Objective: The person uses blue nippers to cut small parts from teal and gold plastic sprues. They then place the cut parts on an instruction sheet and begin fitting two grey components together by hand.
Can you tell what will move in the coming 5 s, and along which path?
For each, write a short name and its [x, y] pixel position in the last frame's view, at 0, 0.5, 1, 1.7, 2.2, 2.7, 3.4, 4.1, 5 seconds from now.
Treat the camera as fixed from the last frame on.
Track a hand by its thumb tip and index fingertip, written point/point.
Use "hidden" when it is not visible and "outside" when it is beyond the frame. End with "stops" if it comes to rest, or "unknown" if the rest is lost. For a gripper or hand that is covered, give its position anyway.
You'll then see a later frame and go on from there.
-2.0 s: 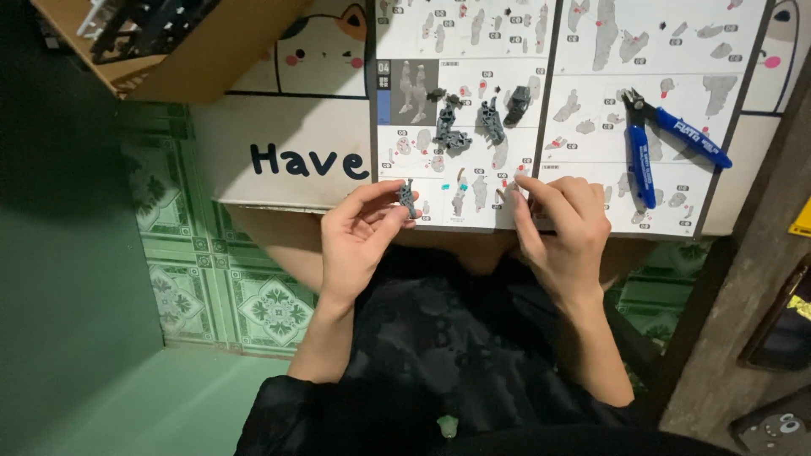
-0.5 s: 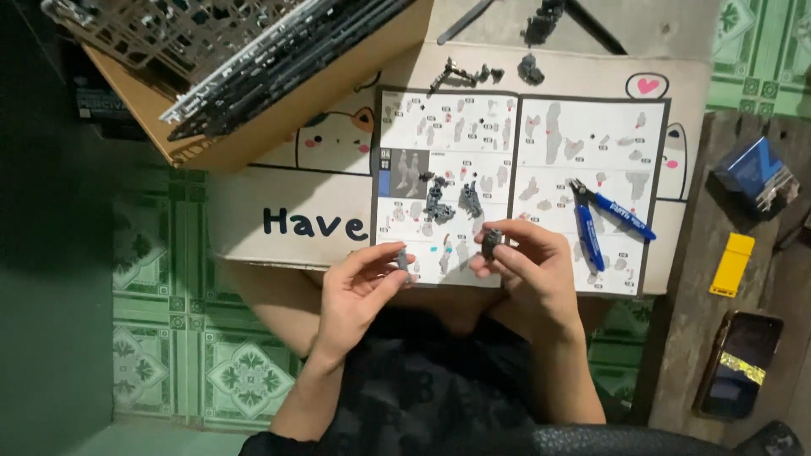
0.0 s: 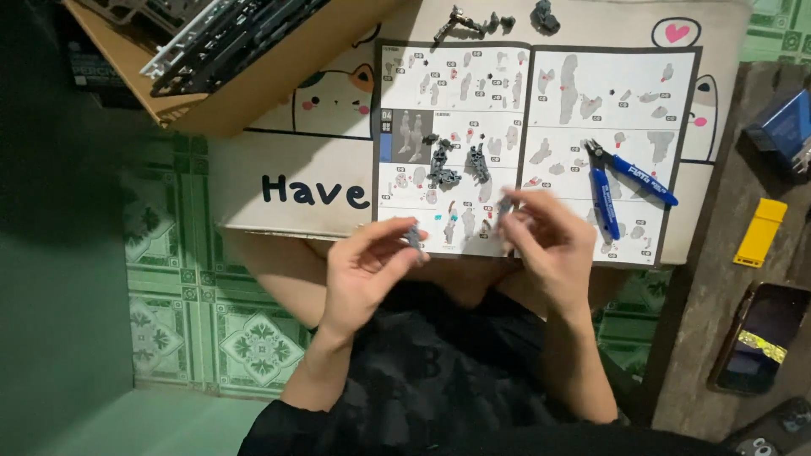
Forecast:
small grey model frame part: [414, 237] [382, 229] [378, 225] [405, 244] [431, 260] [435, 264] [435, 261] [424, 262] [382, 222]
dark grey model armor piece: [506, 209] [501, 153] [506, 147] [505, 177] [454, 257] [444, 263] [442, 262] [461, 259] [565, 65]
left hand: [419, 257]/[414, 220] [387, 246]/[381, 214] [382, 240]/[377, 208] [406, 254]/[406, 221] [439, 273]/[433, 242] [442, 279]/[437, 250] [440, 277]/[436, 246] [431, 275]/[427, 243] [382, 238]/[377, 206]
right hand: [505, 216]/[505, 187] [492, 153]/[496, 133] [473, 186]/[466, 165] [513, 187]/[507, 173] [452, 263]/[463, 257] [447, 272]/[453, 265] [448, 277]/[448, 263] [466, 265]/[463, 257] [568, 83]/[569, 61]

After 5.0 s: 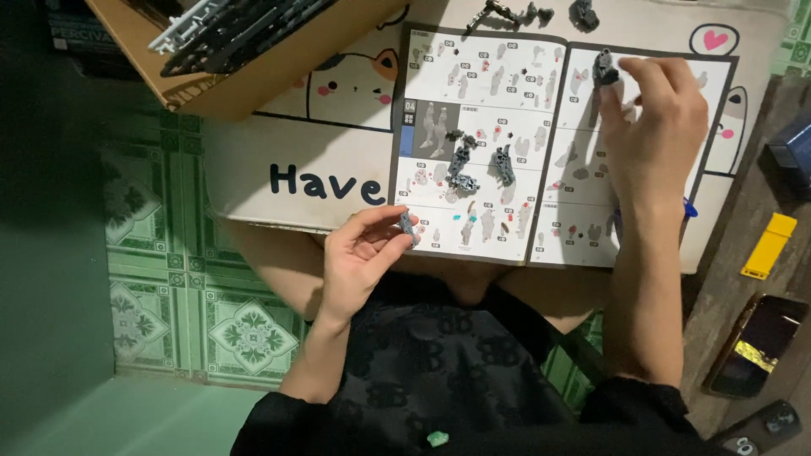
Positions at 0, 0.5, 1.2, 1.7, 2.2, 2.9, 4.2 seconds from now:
small grey model frame part: [407, 227] [413, 228] [410, 240] [468, 297] stops
small grey model frame part: [460, 160] [460, 160] [521, 219] [480, 287] [475, 292] stops
left hand: [406, 244]/[402, 209] [419, 240]/[414, 204] [419, 255]/[413, 220] [474, 311]/[471, 279] [477, 311]/[475, 279] [476, 314]/[475, 287] [470, 311]/[473, 286]
right hand: [611, 90]/[617, 66] [467, 163]/[482, 163] [516, 230]/[530, 221] [484, 297]/[494, 288] [484, 304]/[489, 290] [480, 306]/[487, 298] [477, 304]/[480, 291]

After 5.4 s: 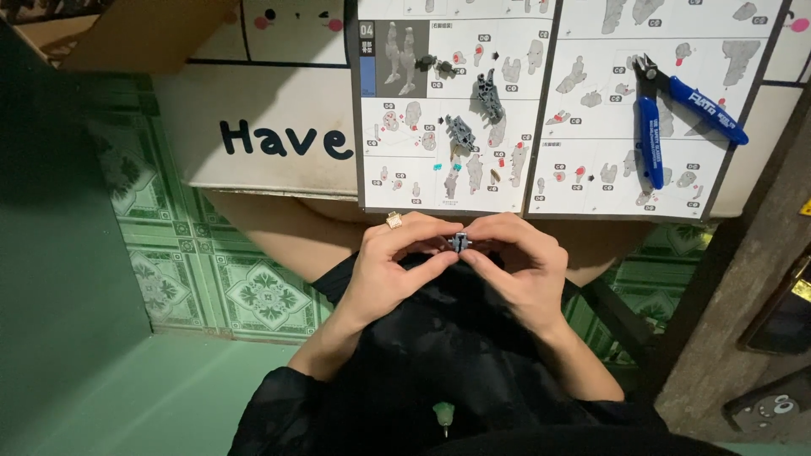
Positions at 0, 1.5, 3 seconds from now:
small grey model frame part: [455, 242] [435, 243] [454, 240]
small grey model frame part: [463, 241] [526, 231] [461, 241]
left hand: [455, 254]/[460, 227] [434, 254]/[438, 219] [458, 251]/[457, 225]
right hand: [464, 250]/[470, 231] [546, 224]/[538, 209] [465, 250]/[468, 235]

